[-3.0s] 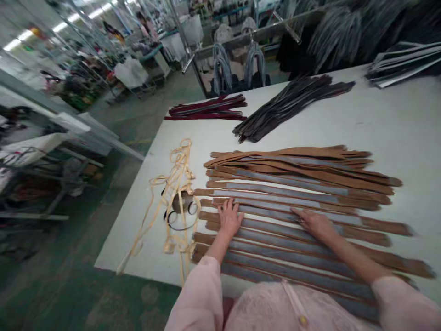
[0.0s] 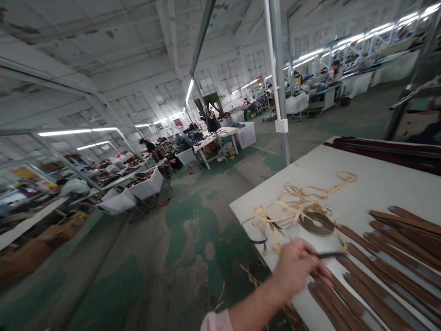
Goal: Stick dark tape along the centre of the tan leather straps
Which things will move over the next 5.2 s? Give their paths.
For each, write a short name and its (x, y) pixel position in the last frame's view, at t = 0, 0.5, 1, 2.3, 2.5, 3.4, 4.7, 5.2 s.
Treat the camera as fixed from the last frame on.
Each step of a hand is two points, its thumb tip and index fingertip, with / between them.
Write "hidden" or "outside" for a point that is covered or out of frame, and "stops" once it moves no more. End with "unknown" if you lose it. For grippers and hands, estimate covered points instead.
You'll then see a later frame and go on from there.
length of dark tape: (328, 255) (408, 307) outside outside outside hidden outside outside
yellow tape backing paper: (289, 210) (293, 214) (296, 219) (300, 198) (305, 194) (312, 186) stops

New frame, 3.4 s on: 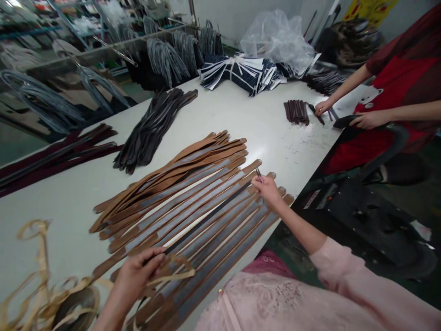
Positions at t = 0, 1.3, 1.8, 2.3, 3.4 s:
small metal thread snips: (258, 174) (296, 190) (297, 190) (300, 191) (273, 218)
length of dark tape: (207, 221) (231, 251) (239, 250) (240, 254) (204, 298)
right hand: (253, 182)/(254, 185) (290, 195)/(291, 198) (294, 197)/(293, 200) (293, 196)/(297, 194) (269, 227)/(278, 223)

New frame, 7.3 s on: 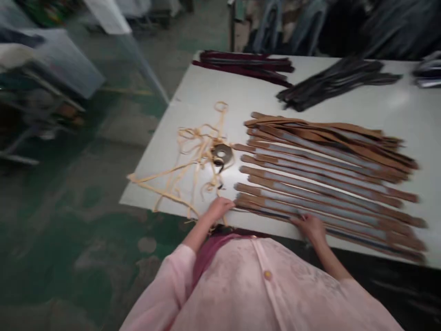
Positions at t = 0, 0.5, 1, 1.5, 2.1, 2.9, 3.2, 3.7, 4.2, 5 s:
small metal thread snips: hidden (303, 216) (263, 203) (254, 201) (244, 200) (241, 201) (245, 197) (240, 198) (275, 202) (354, 211)
length of dark tape: (303, 221) (305, 222) (308, 224) (304, 224) (306, 224) (318, 224) (325, 226) (284, 216) (329, 228) (329, 228)
length of dark tape: hidden hidden hidden hidden hidden hidden hidden hidden (265, 217) (305, 198)
left hand: (239, 207)/(235, 214) (228, 196)/(224, 201) (227, 198)/(224, 201) (216, 195)/(213, 199) (219, 200)/(214, 205) (223, 210)/(220, 215) (220, 205)/(216, 210) (223, 206)/(219, 210) (253, 210)/(251, 214) (295, 198)/(290, 201)

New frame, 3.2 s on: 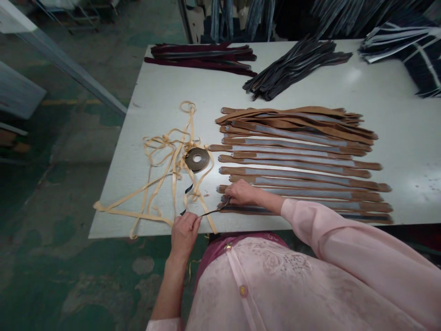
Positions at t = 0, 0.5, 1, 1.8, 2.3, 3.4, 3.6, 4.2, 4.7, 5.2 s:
small metal thread snips: (225, 201) (221, 204) (256, 200) (325, 193) (353, 191) (395, 201) (396, 206) (354, 202) (226, 164) (284, 171)
length of dark tape: (303, 213) (267, 211) (308, 212) stops
length of dark tape: hidden hidden (249, 217) (281, 192) (322, 193) (336, 186) (300, 193) (143, 142) (231, 187) (265, 184)
yellow tape backing paper: (167, 161) (167, 161) (167, 161) (167, 161) (167, 161) (167, 161) (167, 161) (166, 170) (173, 159) (172, 153)
left hand: (200, 219)/(197, 224) (202, 219)/(199, 224) (236, 214)/(235, 217) (271, 194)/(268, 198) (305, 198)/(300, 201) (296, 184)/(294, 168) (223, 180)/(232, 168) (129, 127)/(127, 122) (221, 199)/(237, 188) (249, 188)/(253, 162)
right hand: (231, 202)/(229, 198) (227, 203)/(227, 200) (274, 199)/(272, 202) (316, 197)/(310, 194) (345, 194)/(341, 197) (377, 200)/(377, 201) (374, 203)/(377, 204) (335, 200)/(344, 175) (217, 184)/(208, 167) (277, 184)/(270, 182)

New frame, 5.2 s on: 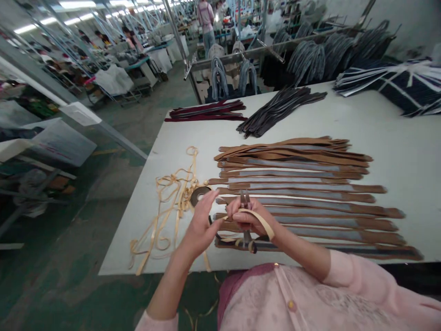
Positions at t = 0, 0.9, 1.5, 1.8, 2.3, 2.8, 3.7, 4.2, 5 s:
small metal thread snips: (245, 206) (421, 224) (386, 222) (399, 246) (435, 276) outside hidden hidden outside
length of dark tape: (231, 218) (290, 228) (355, 213) (345, 222) (387, 239) (397, 237) (346, 228) (412, 246) (384, 235)
left hand: (223, 221)/(225, 199) (217, 201)/(217, 187) (352, 207)/(341, 214) (319, 202)/(308, 205) (381, 224)/(380, 222) (397, 243)/(391, 241) (403, 256)/(389, 255) (420, 254)/(411, 246) (360, 237)/(347, 235)
right hand: (237, 218)/(237, 216) (393, 235)/(384, 231) (380, 222)/(351, 217) (382, 248)/(378, 254) (419, 263)/(405, 257) (437, 262)/(422, 253) outside (431, 259)/(429, 262) outside/(435, 243)

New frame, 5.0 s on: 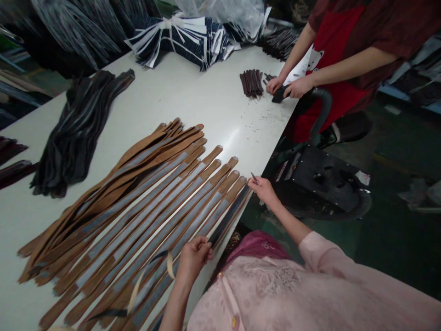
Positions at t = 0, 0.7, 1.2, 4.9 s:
small metal thread snips: (254, 177) (244, 175) hidden hidden
length of dark tape: (227, 215) (218, 217) (214, 220) (173, 290)
left hand: (213, 243)/(209, 247) (196, 245)/(193, 252) (194, 245)/(194, 252) unknown
right hand: (250, 184)/(250, 187) (244, 180)/(244, 183) (234, 189)/(235, 189) (175, 284)/(182, 277)

